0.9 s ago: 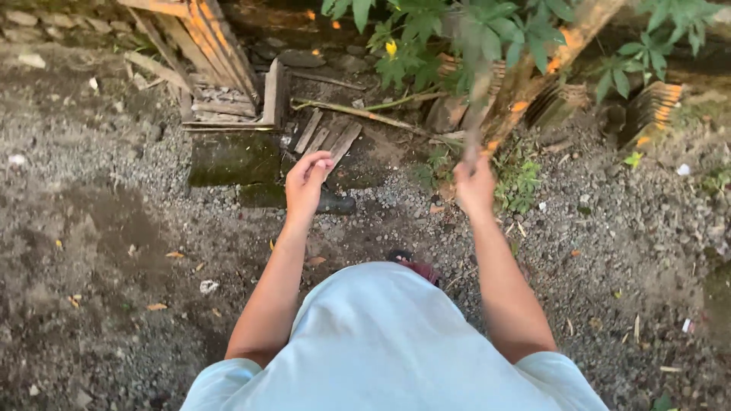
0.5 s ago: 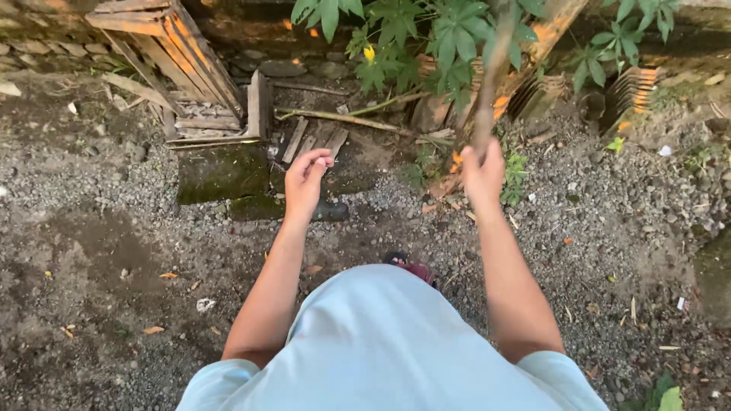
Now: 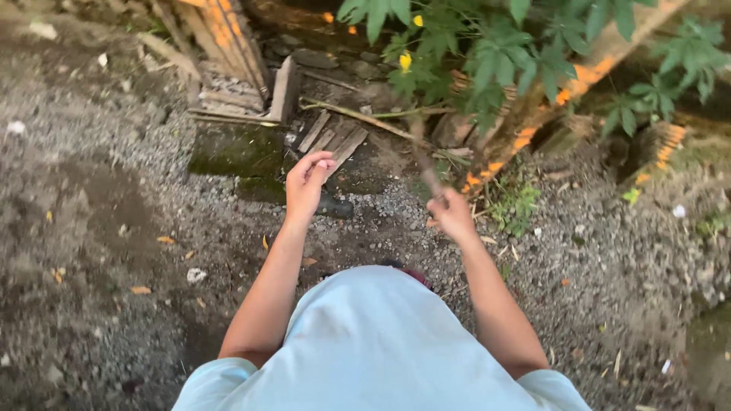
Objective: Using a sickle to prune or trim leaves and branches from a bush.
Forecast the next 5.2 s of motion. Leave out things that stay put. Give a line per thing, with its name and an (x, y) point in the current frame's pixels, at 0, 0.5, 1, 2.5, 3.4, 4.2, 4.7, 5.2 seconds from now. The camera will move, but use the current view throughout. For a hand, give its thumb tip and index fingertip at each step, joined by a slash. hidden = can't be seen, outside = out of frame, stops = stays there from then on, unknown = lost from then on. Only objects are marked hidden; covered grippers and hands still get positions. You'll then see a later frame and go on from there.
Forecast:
curved sickle with wooden handle: (419, 146) (382, 139) (460, 70) (404, 131) (428, 126) (521, 67) (445, 149) (445, 100)
left hand: (323, 163)/(329, 155) (309, 167)/(314, 160) (323, 163)/(329, 157) (343, 154)/(348, 146) (353, 149)/(358, 139) (387, 154)/(392, 145) (394, 145)/(400, 137) (345, 141)/(351, 133)
right hand: (432, 200)/(437, 189) (405, 192)/(411, 186) (436, 148)/(445, 142) (428, 182)/(432, 178) (446, 190)/(450, 187) (510, 148)/(518, 140) (469, 206)/(470, 196) (444, 160)/(454, 148)

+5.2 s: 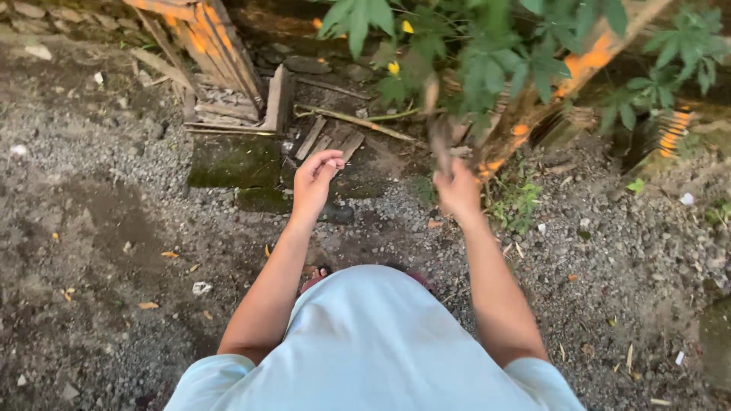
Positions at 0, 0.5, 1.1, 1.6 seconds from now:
curved sickle with wooden handle: (434, 114) (454, 79) (423, 89) (358, 119)
left hand: (334, 163)/(340, 155) (293, 158)/(299, 150) (281, 160)/(288, 153) (268, 167)/(275, 160)
right hand: (436, 175)/(446, 162) (422, 165)/(433, 154) (393, 167)/(404, 152) (368, 205)/(377, 193)

